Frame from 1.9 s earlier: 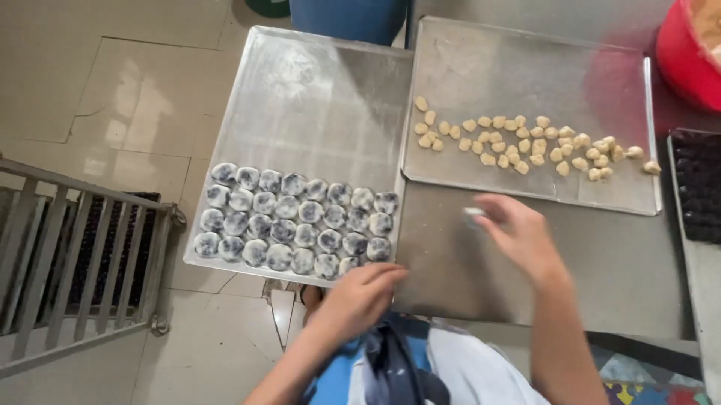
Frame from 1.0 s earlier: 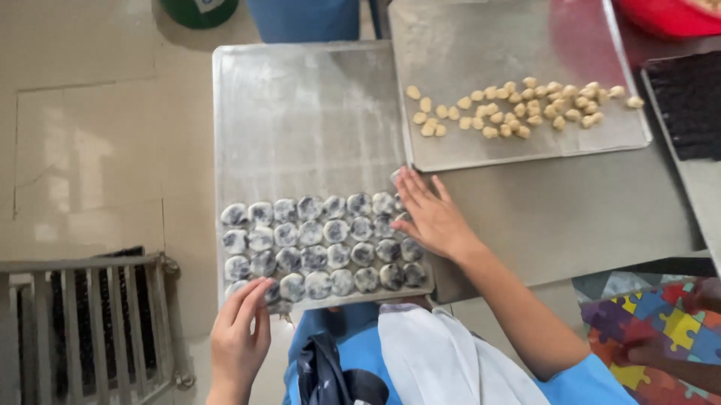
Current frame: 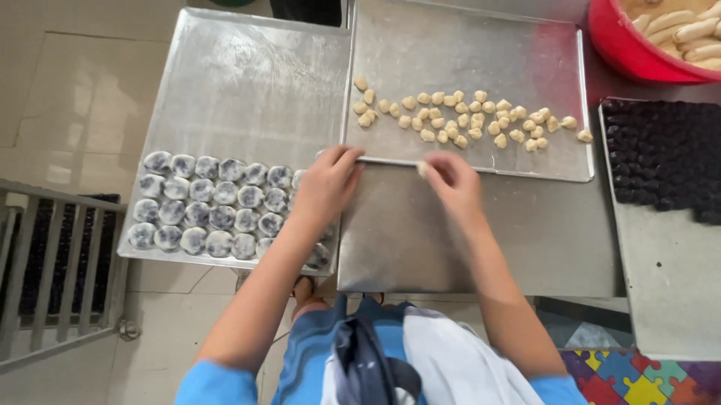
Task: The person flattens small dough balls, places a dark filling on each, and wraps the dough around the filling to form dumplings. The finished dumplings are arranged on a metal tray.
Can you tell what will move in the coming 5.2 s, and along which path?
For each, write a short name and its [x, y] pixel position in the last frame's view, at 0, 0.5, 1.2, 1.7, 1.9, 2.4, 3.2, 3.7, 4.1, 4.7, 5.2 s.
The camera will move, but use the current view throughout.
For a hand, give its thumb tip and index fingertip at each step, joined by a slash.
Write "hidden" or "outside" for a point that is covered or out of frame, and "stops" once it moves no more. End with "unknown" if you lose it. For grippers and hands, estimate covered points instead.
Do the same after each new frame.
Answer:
small dough ball: [422, 170] [498, 308] [441, 254] [564, 253] [576, 250] [606, 241] [578, 239] stops
small dough ball: hidden hidden [353, 215] [490, 256] [536, 264] [547, 252] stops
small dough ball: hidden hidden hidden hidden hidden [551, 228] [542, 224] [537, 221] stops
small dough ball: hidden hidden hidden hidden hidden hidden hidden hidden [460, 202] [562, 208] [561, 207]
small dough ball: hidden hidden hidden hidden hidden hidden hidden hidden [454, 214] [515, 221] [512, 219]
left hand: [359, 169]/[363, 155] [368, 118]/[374, 111] [351, 204]/[365, 206] [512, 261]/[513, 253] [568, 270]/[567, 258] [572, 229]/[573, 223] [363, 106]/[366, 92] [366, 100]/[368, 92] [468, 203]/[464, 188] [531, 223]/[530, 216] [394, 116]/[402, 98]
right hand: [423, 170]/[426, 160] [495, 313]/[504, 303] [436, 257]/[444, 249] [581, 255]/[580, 243] [604, 271]/[598, 251] [623, 244]/[628, 234] [516, 187]/[512, 175] [428, 173]/[421, 168] [488, 194]/[483, 181] [583, 204]/[584, 198] [594, 188]/[584, 173]

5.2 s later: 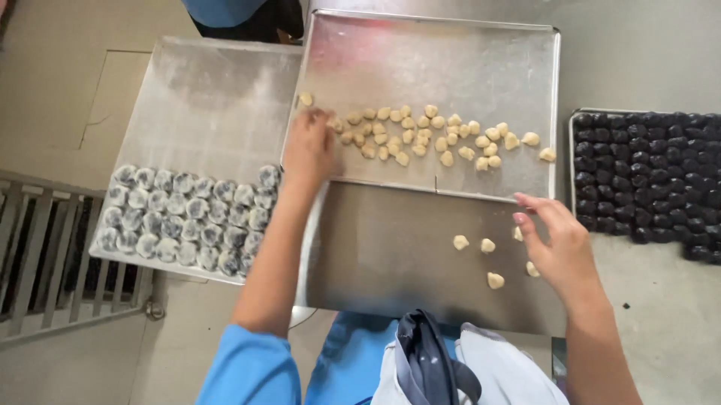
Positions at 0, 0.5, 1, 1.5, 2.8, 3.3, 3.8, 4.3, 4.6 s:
small dough ball: [305, 99] [265, 114] [357, 239] [484, 215] stops
small dough ball: hidden hidden [367, 148] [558, 253] [552, 252] stops
small dough ball: hidden hidden hidden hidden [282, 196] [385, 237] [459, 281] stops
small dough ball: hidden hidden hidden hidden hidden [429, 210] [534, 302] stops
small dough ball: hidden hidden hidden [337, 121] [337, 121] [337, 121] [337, 121] [336, 121] [309, 105]
left hand: [325, 132]/[331, 114] [254, 115]/[258, 102] [350, 241]/[357, 230] [486, 215]/[488, 210] [266, 193]/[266, 185] [386, 247]/[387, 228] [463, 284]/[471, 281] [337, 130]/[336, 114] [300, 110]/[308, 97]
right hand: [520, 216]/[516, 199] [328, 136]/[330, 130] [351, 150]/[351, 142] [572, 255]/[572, 245] [352, 136]/[352, 132] [435, 214]/[430, 208] [540, 301]/[534, 294] [499, 277]/[490, 267] [377, 183]/[372, 181]

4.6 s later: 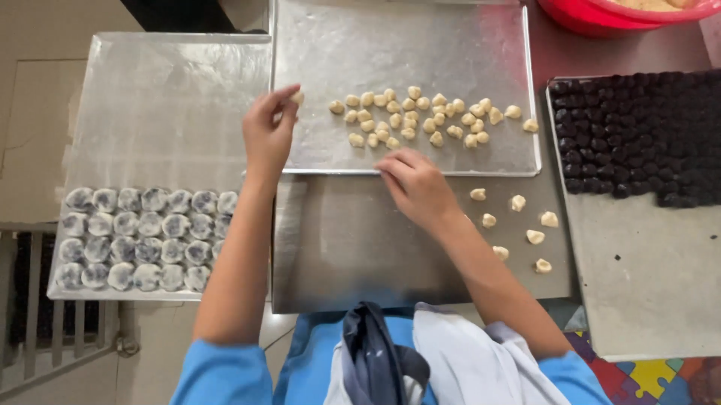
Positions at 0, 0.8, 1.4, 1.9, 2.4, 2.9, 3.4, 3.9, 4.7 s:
small dough ball: [296, 98] [351, 237] [445, 199] stops
small dough ball: hidden [377, 176] [506, 229] stops
dark filling ball: hidden hidden hidden hidden [683, 196] [521, 199] stops
dark filling ball: hidden hidden hidden hidden [709, 203] [549, 214] [545, 214] stops
left hand: [291, 103]/[299, 88] [347, 238]/[351, 227] [452, 197]/[456, 194] [653, 216]/[669, 211] [708, 204]/[706, 194] [535, 201]/[543, 191] [638, 210]/[652, 203] outside [531, 246]/[527, 231]
right hand: [384, 172]/[379, 170] [378, 177]/[377, 176] [520, 234]/[525, 221] [711, 217]/[719, 202] outside [566, 218]/[569, 211] outside outside [553, 250]/[552, 245]

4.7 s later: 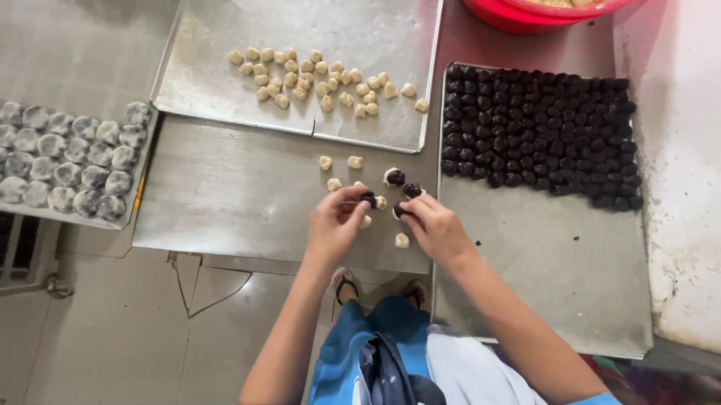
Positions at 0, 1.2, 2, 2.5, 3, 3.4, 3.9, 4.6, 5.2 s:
dark filling ball: hidden hidden [453, 187] [372, 241] [329, 213] [330, 215] stops
dark filling ball: hidden hidden hidden [378, 243] [356, 219] stops
dark filling ball: hidden hidden [470, 256] [447, 250] [425, 244] [409, 240] stops
dark filling ball: hidden hidden hidden hidden hidden hidden [502, 167] [352, 183] [359, 185]
left hand: [368, 204]/[368, 189] [624, 203]/[636, 204] [462, 199]/[460, 185] [380, 260]/[368, 234] [329, 224]/[326, 218] [413, 206]/[422, 194] [510, 183]/[508, 174] [326, 187]/[318, 172] [453, 181]/[463, 166]
right hand: [402, 217]/[401, 211] [631, 219]/[653, 196] [482, 270]/[482, 254] [376, 241]/[373, 232] [361, 231]/[360, 228] [537, 191]/[535, 185] [512, 182]/[519, 169] [359, 189]/[363, 187] [480, 182]/[486, 167]

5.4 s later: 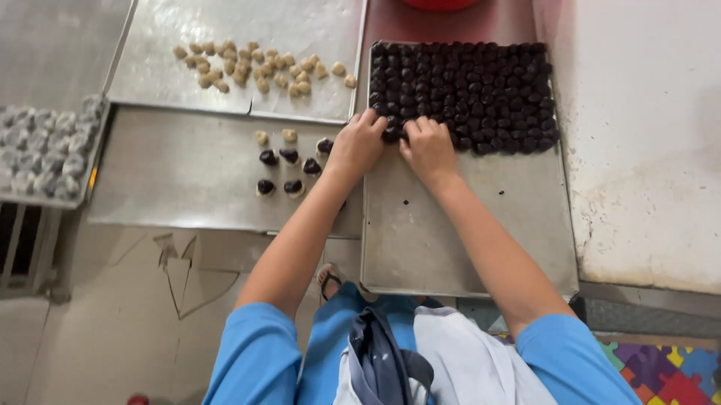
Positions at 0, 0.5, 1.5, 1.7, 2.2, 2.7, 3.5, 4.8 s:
dark filling ball: hidden [245, 123] hidden hidden [257, 140] stops
dark filling ball: [403, 135] [340, 131] [284, 135] stops
dark filling ball: hidden hidden [379, 130] [387, 136] [384, 130] [358, 180] [436, 338] [184, 230]
small dough ball wrapper: hidden hidden hidden hidden [310, 56] [354, 171] [429, 332] [185, 235]
left hand: [378, 140]/[380, 128] [241, 126]/[239, 116] [304, 94]/[308, 87] [343, 86]/[344, 74] [304, 60]/[306, 50] [347, 181]/[352, 162] [439, 348]/[424, 325] [177, 231]/[176, 223]
right hand: [403, 144]/[408, 131] [342, 139]/[340, 122] [382, 136]/[387, 123] [384, 147]/[388, 132] [381, 137]/[388, 127] [362, 187]/[360, 177] [440, 344]/[430, 323] [186, 234]/[183, 214]

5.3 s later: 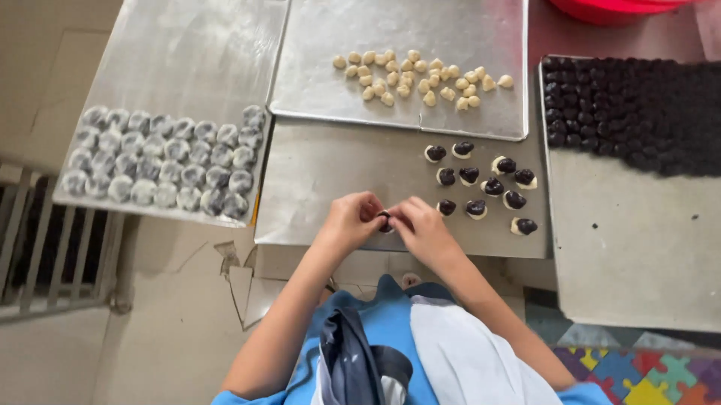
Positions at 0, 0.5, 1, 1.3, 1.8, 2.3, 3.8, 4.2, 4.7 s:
small dough ball wrapper: [385, 227] [388, 213] [385, 211] [385, 213] [384, 216] hidden [422, 242] [341, 124] [292, 157]
left hand: [385, 221]/[381, 211] [388, 217]/[386, 204] [385, 222]/[383, 209] [389, 224]/[378, 199] [385, 226]/[367, 196] [387, 219]/[380, 198] outside/[622, 397] [323, 297]/[324, 262] [418, 202]/[422, 196]
right hand: [392, 220]/[390, 217] [389, 224]/[393, 217] [387, 221]/[388, 215] [393, 222]/[390, 214] [389, 212]/[393, 202] [385, 213]/[405, 219] [425, 237]/[423, 231] [339, 145]/[338, 134] [452, 221]/[454, 220]

